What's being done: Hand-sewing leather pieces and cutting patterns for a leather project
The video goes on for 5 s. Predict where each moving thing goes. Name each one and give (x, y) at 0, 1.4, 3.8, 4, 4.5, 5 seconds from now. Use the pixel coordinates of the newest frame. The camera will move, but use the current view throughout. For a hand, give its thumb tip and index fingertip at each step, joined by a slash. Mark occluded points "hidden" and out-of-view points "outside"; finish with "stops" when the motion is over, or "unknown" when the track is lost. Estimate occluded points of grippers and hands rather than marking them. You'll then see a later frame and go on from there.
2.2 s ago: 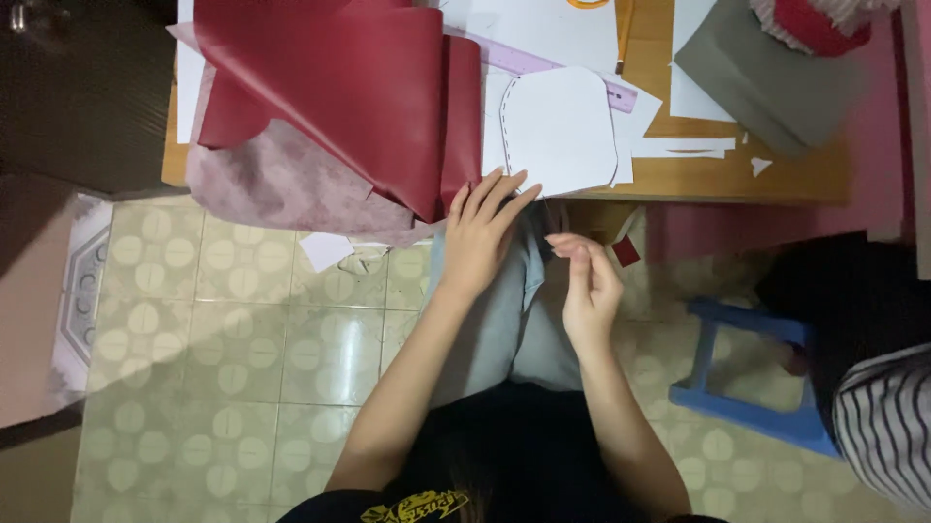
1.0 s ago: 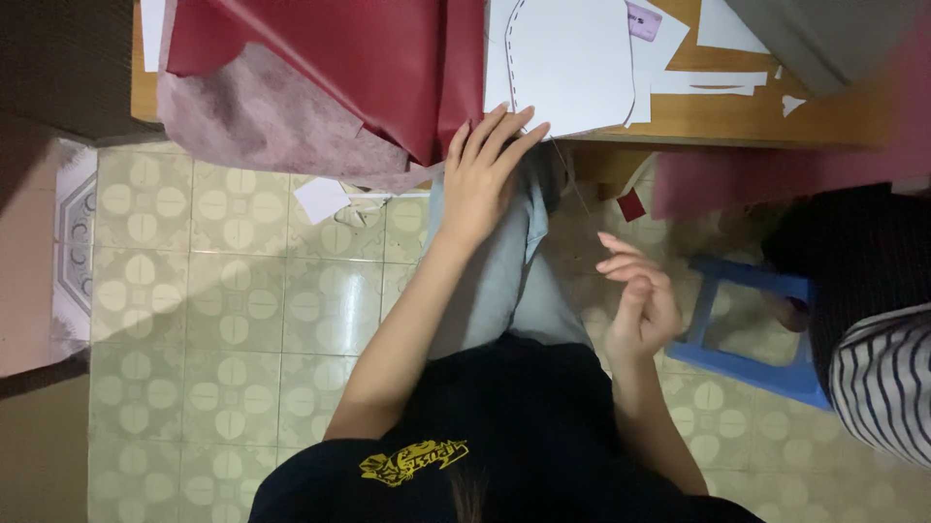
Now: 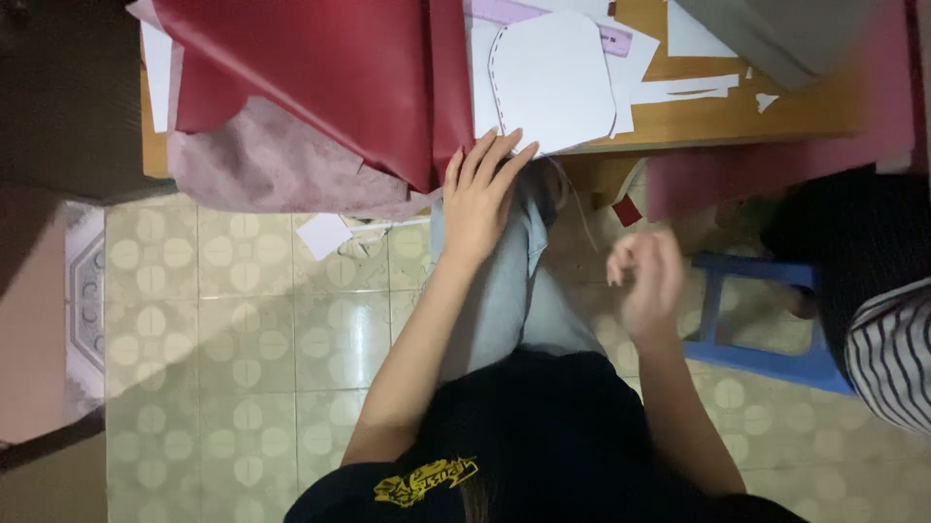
sewing needle with dark thread: (588, 225) (566, 180) hidden hidden (545, 150) (571, 168)
left hand: (511, 178)/(535, 147) (509, 178)/(535, 147) (506, 177)/(531, 147) (504, 182)/(531, 144) (507, 184)/(533, 146) (501, 194)/(532, 144)
right hand: (648, 240)/(620, 248) (575, 191)/(579, 183) unknown

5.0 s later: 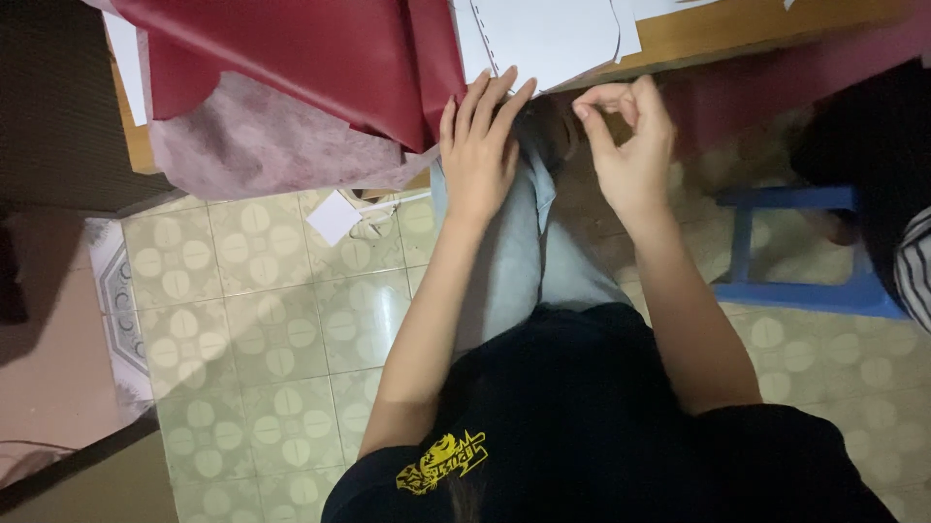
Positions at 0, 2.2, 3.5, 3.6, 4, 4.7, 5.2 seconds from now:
red leather piece with white paper backing: (547, 29) (550, 44) (542, 10) (542, 11) (597, 12) outside outside
sewing needle with dark thread: (573, 102) hidden (554, 70) (554, 68) hidden hidden hidden
left hand: (502, 146)/(528, 84) (501, 147)/(528, 79) (509, 143)/(527, 87) (518, 139)/(528, 85) (568, 15)/outside outside outside
right hand: (583, 105)/(618, 123) (707, 148)/(737, 99) (554, 90)/(553, 81) (555, 83)/(557, 74) outside outside outside

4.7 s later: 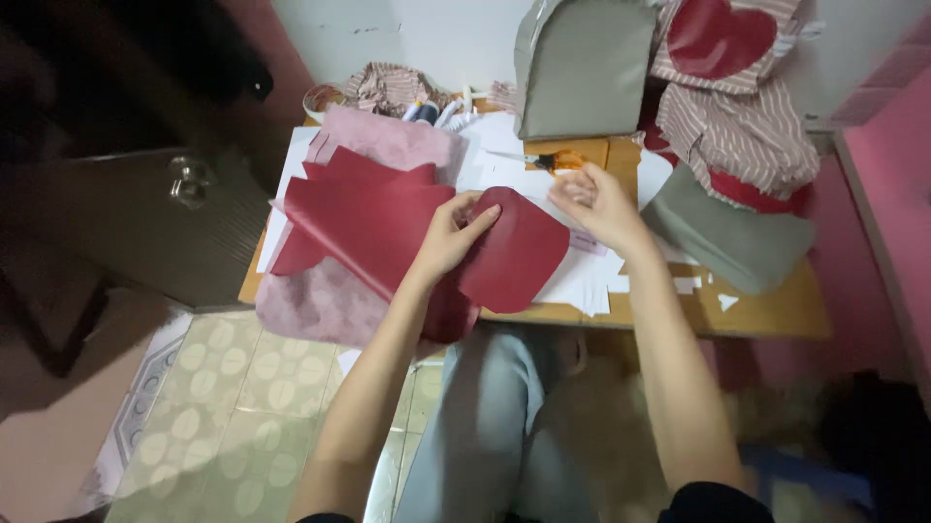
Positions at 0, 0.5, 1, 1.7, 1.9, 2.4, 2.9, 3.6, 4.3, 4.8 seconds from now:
red leather piece with white paper backing: (512, 250) (522, 195) (524, 162) (526, 160) (527, 156) (550, 144) (552, 133) (533, 133) (526, 141) (526, 142)
sewing needle with dark thread: hidden hidden (560, 245) (564, 246) (566, 249) (569, 246) (578, 251) stops
left hand: (500, 212)/(499, 199) (504, 168)/(495, 145) (518, 152)/(511, 132) (493, 146)/(496, 146) (485, 148)/(489, 150) (502, 163)/(497, 178) (513, 149)/(499, 138) (512, 145)/(514, 143) (517, 147)/(514, 143) (504, 146)/(512, 140)
right hand: (551, 194)/(576, 192) (543, 168)/(574, 179) (543, 157)/(571, 182) (541, 158)/(565, 187) (551, 154)/(572, 182) (573, 141)/(592, 170) (575, 138)/(591, 172) (552, 142)/(559, 169) stops

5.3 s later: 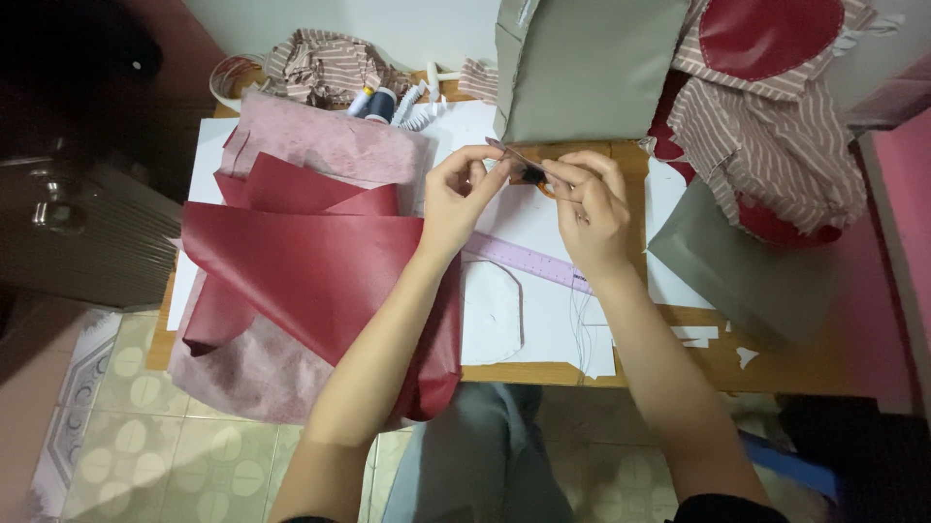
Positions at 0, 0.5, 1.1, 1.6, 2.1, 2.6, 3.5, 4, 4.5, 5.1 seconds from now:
red leather piece with white paper backing: (521, 158) (526, 161) (570, 144) (562, 148) (552, 159) (542, 162) (539, 189) (528, 221) (525, 230) (529, 229)
sewing needle with dark thread: (582, 317) (582, 315) (595, 311) (590, 314) (589, 299) (580, 294) (579, 306) (580, 312) stops
left hand: (507, 166)/(502, 155) (501, 160)/(499, 155) (468, 158)/(467, 149) (512, 172)/(514, 155) (528, 179)/(535, 169) (532, 186)/(534, 172) (521, 184)/(528, 166) (513, 167)/(523, 165) (520, 178)/(532, 174) (514, 187)/(524, 193)
right hand: (552, 169)/(566, 204) (555, 167)/(573, 206) (600, 144)/(620, 189) (591, 147)/(617, 185) (575, 153)/(616, 178) (561, 156)/(604, 171) (559, 162)/(602, 179) (549, 183)/(583, 182) (538, 175)/(556, 179) (535, 183)/(568, 188)

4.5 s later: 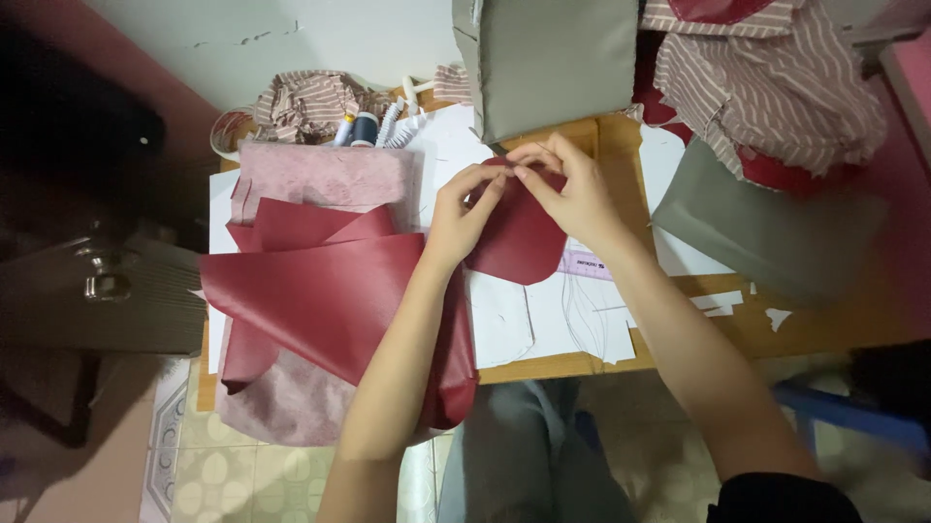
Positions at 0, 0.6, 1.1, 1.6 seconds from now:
left hand: (503, 175)/(514, 169) (496, 186)/(507, 189) (493, 183)/(493, 161) (489, 177)/(488, 168)
right hand: (519, 169)/(536, 169) (516, 178)/(550, 176) stops

